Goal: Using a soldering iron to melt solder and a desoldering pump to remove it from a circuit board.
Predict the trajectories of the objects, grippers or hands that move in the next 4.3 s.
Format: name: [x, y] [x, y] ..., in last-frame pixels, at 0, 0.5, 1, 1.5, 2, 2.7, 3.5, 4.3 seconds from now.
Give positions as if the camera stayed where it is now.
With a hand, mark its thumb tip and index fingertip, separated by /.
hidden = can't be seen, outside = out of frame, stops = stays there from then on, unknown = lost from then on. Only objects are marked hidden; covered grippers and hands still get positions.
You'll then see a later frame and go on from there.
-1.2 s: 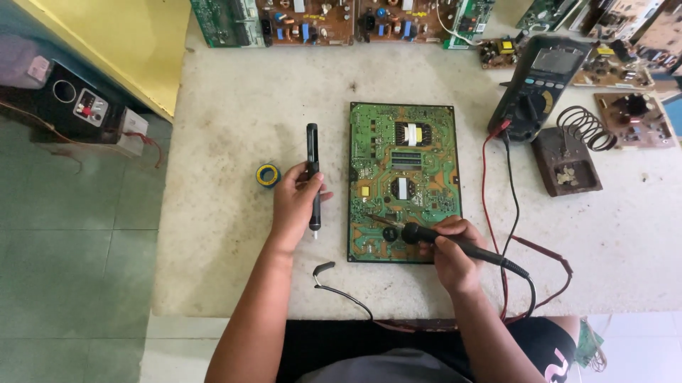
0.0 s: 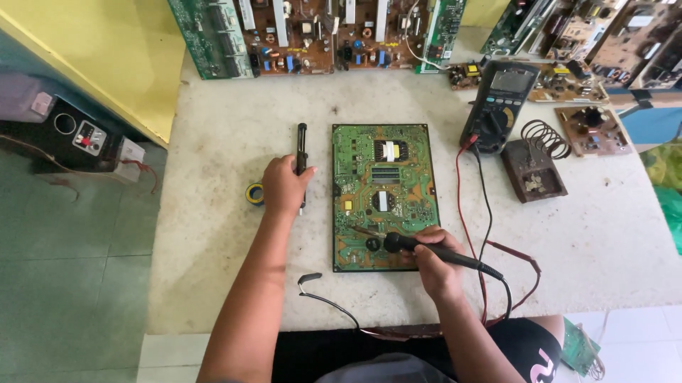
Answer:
black soldering iron: [418, 247] [617, 285] [613, 204] [586, 171] [575, 170] stops
red multimeter probe: [509, 251] [509, 251] [509, 251] [509, 251] [509, 251] [509, 251] [519, 252] [430, 271]
left hand: [315, 172]/[295, 164] [308, 175]/[295, 165] [309, 172]/[303, 176] [309, 171]/[304, 180] [308, 170]/[302, 166] [303, 173]/[291, 164] [289, 265]/[293, 247] [322, 285]/[318, 273]
right hand: [416, 250]/[419, 245] [640, 317]/[660, 310] [622, 214]/[627, 214] [586, 176]/[592, 171] [572, 168]/[581, 170] [541, 214]/[548, 203] [510, 252]/[514, 249] [434, 274]/[430, 273]

